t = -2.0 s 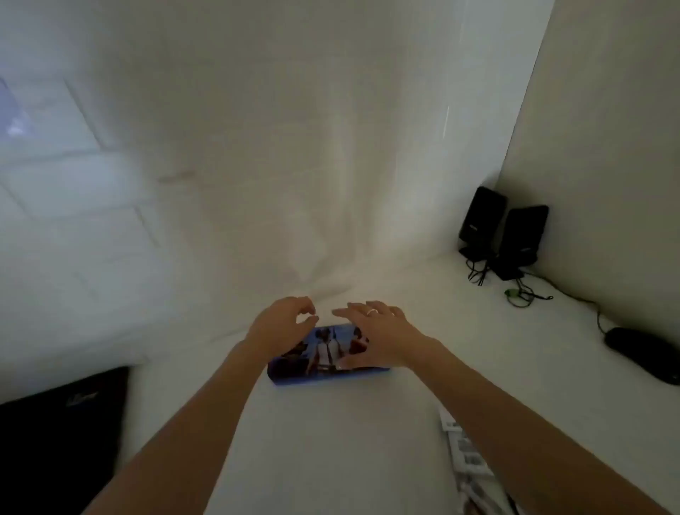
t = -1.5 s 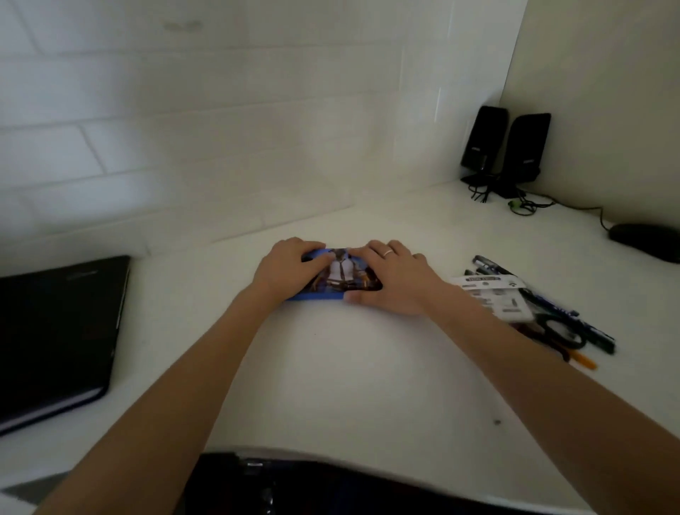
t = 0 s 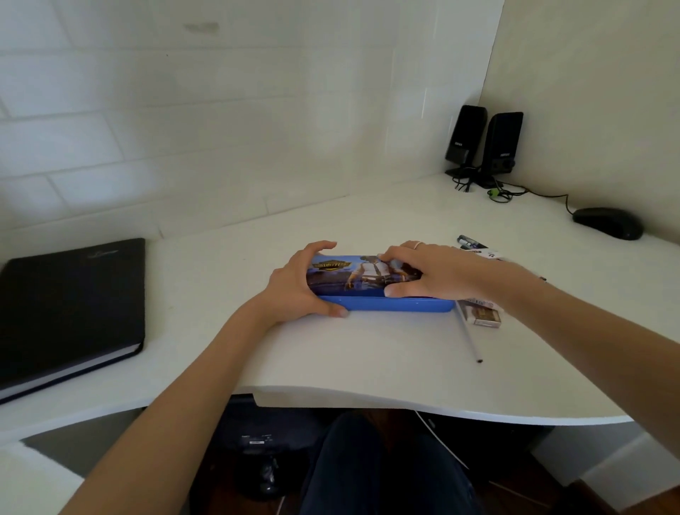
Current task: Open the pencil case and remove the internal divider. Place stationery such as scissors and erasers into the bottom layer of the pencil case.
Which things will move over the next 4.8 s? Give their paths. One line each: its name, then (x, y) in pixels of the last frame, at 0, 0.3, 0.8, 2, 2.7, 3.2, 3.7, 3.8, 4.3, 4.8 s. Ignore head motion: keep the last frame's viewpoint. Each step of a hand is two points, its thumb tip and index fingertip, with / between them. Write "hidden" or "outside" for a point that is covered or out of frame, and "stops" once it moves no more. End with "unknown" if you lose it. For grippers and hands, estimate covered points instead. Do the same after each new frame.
blue hinged pencil case: (377, 282) (377, 277) (380, 262) (379, 253) (368, 252) (370, 249) (372, 254) (372, 255) (378, 256) (382, 256)
blue divider tray: hidden (378, 278) (378, 278) (373, 262) (348, 231) (264, 239) (272, 246) stops
white eraser pack with barcode: (479, 269) (479, 269) (479, 269) (479, 269) (479, 269) (479, 269) (479, 269) (479, 269) (479, 269) (508, 239)
left hand: (352, 313)/(339, 246) (345, 307)/(318, 229) (351, 298)/(325, 240) (356, 289)/(324, 244) (304, 258)/(314, 259) (253, 270)/(264, 239) (282, 270)/(287, 276) (290, 262)/(299, 265) (338, 274)/(332, 266) (342, 276)/(334, 268)
right hand: (382, 290)/(379, 262) (378, 254)/(388, 256) (422, 212)/(389, 202) (370, 278)/(373, 276) (402, 242)/(416, 214) (391, 282)/(392, 289) (402, 284)/(398, 288) (403, 283)/(398, 287) (488, 252)/(486, 232) (478, 251)/(497, 221)

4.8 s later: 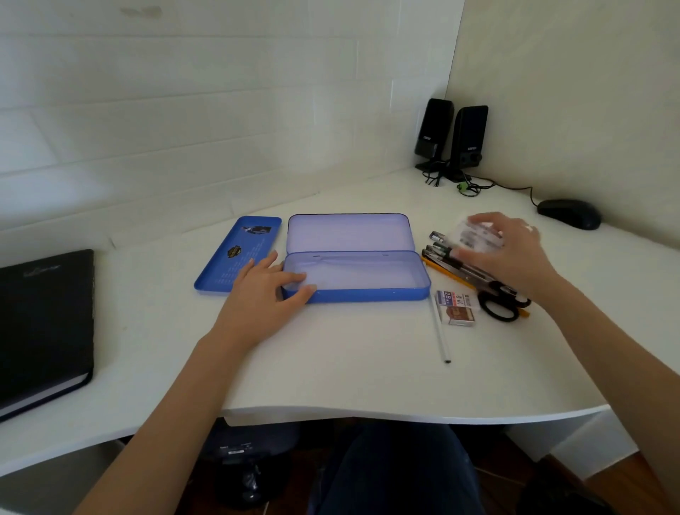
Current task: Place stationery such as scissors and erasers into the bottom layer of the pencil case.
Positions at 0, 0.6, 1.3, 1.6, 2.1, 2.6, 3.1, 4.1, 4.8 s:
black-handled scissors: (495, 298) (495, 298) (383, 283) (332, 277) (344, 274) (368, 276) stops
white eraser pack with barcode: (478, 237) (486, 243) (499, 252) (499, 252) (499, 252) (494, 249) (491, 246) (303, 275) (322, 264)
left hand: (313, 284)/(305, 273) (312, 289)/(304, 272) (315, 292)/(307, 273) (315, 290)/(281, 232) (314, 287)/(296, 239) (317, 287)/(301, 252) (316, 286)/(298, 249) (317, 289)/(301, 243) (344, 299)/(352, 272)
right hand: (450, 250)/(467, 218) (471, 249)/(469, 247) (426, 248)/(418, 242) (334, 280)/(332, 275) (338, 287)/(325, 285) (457, 235)/(454, 228) (466, 253)/(485, 226) (306, 277)/(300, 258) (376, 277)/(369, 271)

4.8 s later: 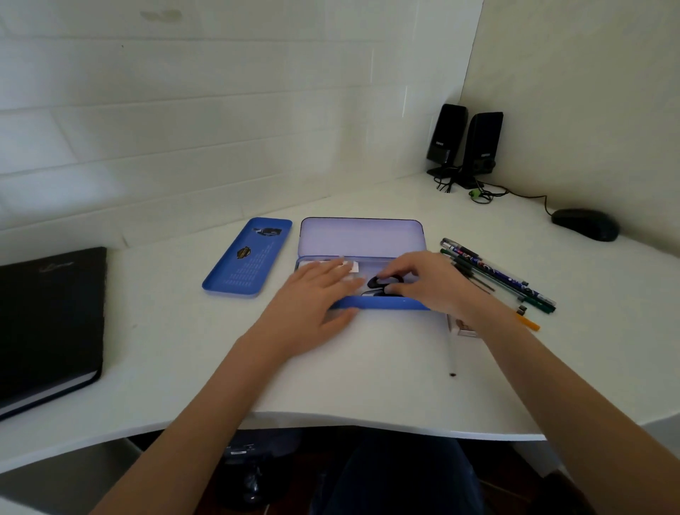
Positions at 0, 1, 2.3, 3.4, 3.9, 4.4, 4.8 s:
black-handled scissors: (379, 287) (364, 231) stops
small white and blue box: (464, 308) (464, 308) (431, 277) (422, 306) (411, 278) (401, 251) (393, 231)
small brown and white eraser: (466, 328) (466, 328) hidden (474, 327) (420, 287) (404, 250) (390, 221)
left hand: (352, 305)/(361, 277) (353, 300)/(358, 288) (353, 317)/(363, 306) (427, 319)/(426, 284) (414, 321)/(427, 318) (410, 322)/(427, 315) (393, 301)/(414, 297)
right hand: (385, 283)/(378, 277) (446, 257)/(436, 250) (431, 267)/(422, 258) (467, 335)/(462, 316) (409, 283)/(405, 284) (413, 278)/(400, 282) (421, 295)/(416, 297)

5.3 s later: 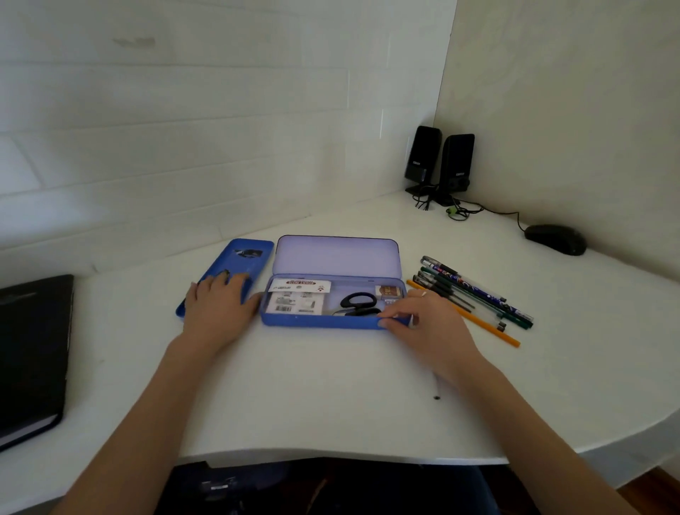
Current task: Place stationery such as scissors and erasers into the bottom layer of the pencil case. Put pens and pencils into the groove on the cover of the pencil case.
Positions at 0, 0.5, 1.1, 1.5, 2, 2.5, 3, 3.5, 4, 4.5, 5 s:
blue hinged pencil case: (337, 282) (325, 239) stops
blue divider tray: (229, 272) (221, 254) (345, 309) (353, 313) (354, 310) (354, 310) (349, 312) (334, 315) (341, 312) stops
clear pen with black cap: (465, 279) (465, 279) (461, 277) (458, 279) (458, 283) (457, 285) (389, 280) (318, 299) stops
clear pen with black cap: hidden hidden hidden hidden hidden hidden hidden (457, 302) (456, 296) (452, 305) (386, 288)
left hand: (257, 289)/(242, 274) (231, 278)/(185, 247) (321, 341)/(317, 275) (328, 345)/(326, 287) (329, 341)/(325, 287) (329, 341)/(325, 287) (320, 310)/(316, 276) (294, 302)/(305, 286) (291, 299)/(301, 286) stops
right hand: (382, 317)/(377, 316) (367, 258)/(366, 260) (473, 271)/(468, 273) (461, 278)/(459, 277) (456, 281)/(454, 272) (457, 281)/(450, 278) (400, 281)/(388, 276) (332, 297)/(324, 295) (441, 280)/(438, 278) (434, 291)/(440, 288) (373, 286)/(373, 287)

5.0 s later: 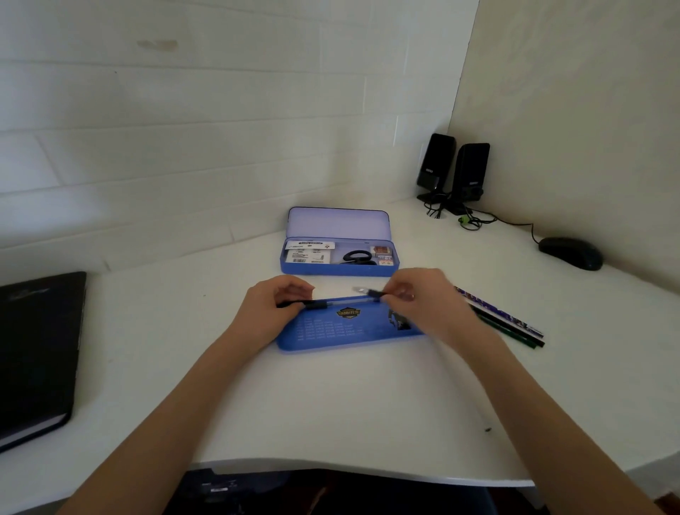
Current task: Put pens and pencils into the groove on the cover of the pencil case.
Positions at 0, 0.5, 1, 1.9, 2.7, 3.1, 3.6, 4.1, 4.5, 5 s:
clear pen with black cap: (398, 298) (321, 306) (328, 309) stops
clear pen with black cap: (468, 321) (468, 321) (454, 315) (368, 300) (328, 314) stops
clear pen with black cap: (462, 326) (462, 326) (462, 326) (462, 326) (462, 326) (443, 321) (339, 339) (325, 325) (328, 326) (332, 320)
blue patterned pencil: (493, 309) (493, 309) (493, 309) (493, 309) (493, 309) (493, 309) (493, 309) (493, 309) (470, 296) (467, 305)
left hand: (296, 305)/(308, 292) (298, 305)/(310, 284) (297, 286)/(307, 286) (285, 273)/(304, 278) (288, 311)/(312, 291) (287, 314)/(313, 296) (289, 298)/(310, 292) (313, 319)/(316, 295) (317, 321)/(319, 295) (316, 319)/(320, 299)
right hand: (384, 296)/(384, 296) (319, 296)/(321, 289) (441, 310)/(450, 308) (370, 298)/(355, 293) (444, 310)/(441, 306) (443, 314)/(440, 318) (344, 335)/(342, 333) (356, 304)/(358, 301) (482, 291)/(478, 285) (467, 299)/(465, 300)

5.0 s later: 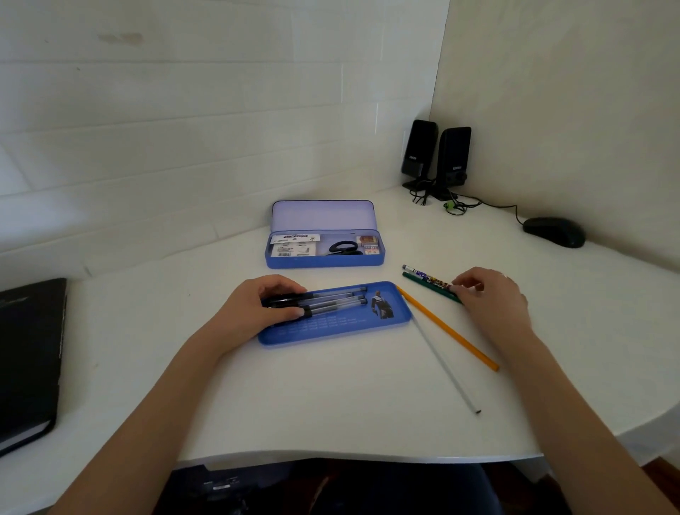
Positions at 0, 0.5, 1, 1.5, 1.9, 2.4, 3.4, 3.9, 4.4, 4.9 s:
blue patterned pencil: (450, 288) (442, 291) (341, 306) (311, 308) (315, 316) stops
orange pencil: (448, 329) (448, 329) (448, 329) (448, 329) (439, 326) (428, 316) (336, 323) (307, 325) (323, 321) (323, 321)
left hand: (303, 311)/(306, 291) (302, 312)/(305, 291) (296, 312)/(301, 287) (301, 324)/(308, 291) (301, 322)/(309, 292) (301, 322)/(309, 293) (298, 323)/(308, 293) (300, 329)/(311, 294) stops
right hand: (452, 282)/(451, 283) (444, 286)/(451, 293) (362, 308)/(355, 309) (334, 312)/(344, 307) (427, 300)/(426, 301) (430, 309)/(423, 315) (328, 319)/(317, 323) (308, 322)/(313, 320) (418, 300)/(430, 297) (415, 332)/(433, 329)

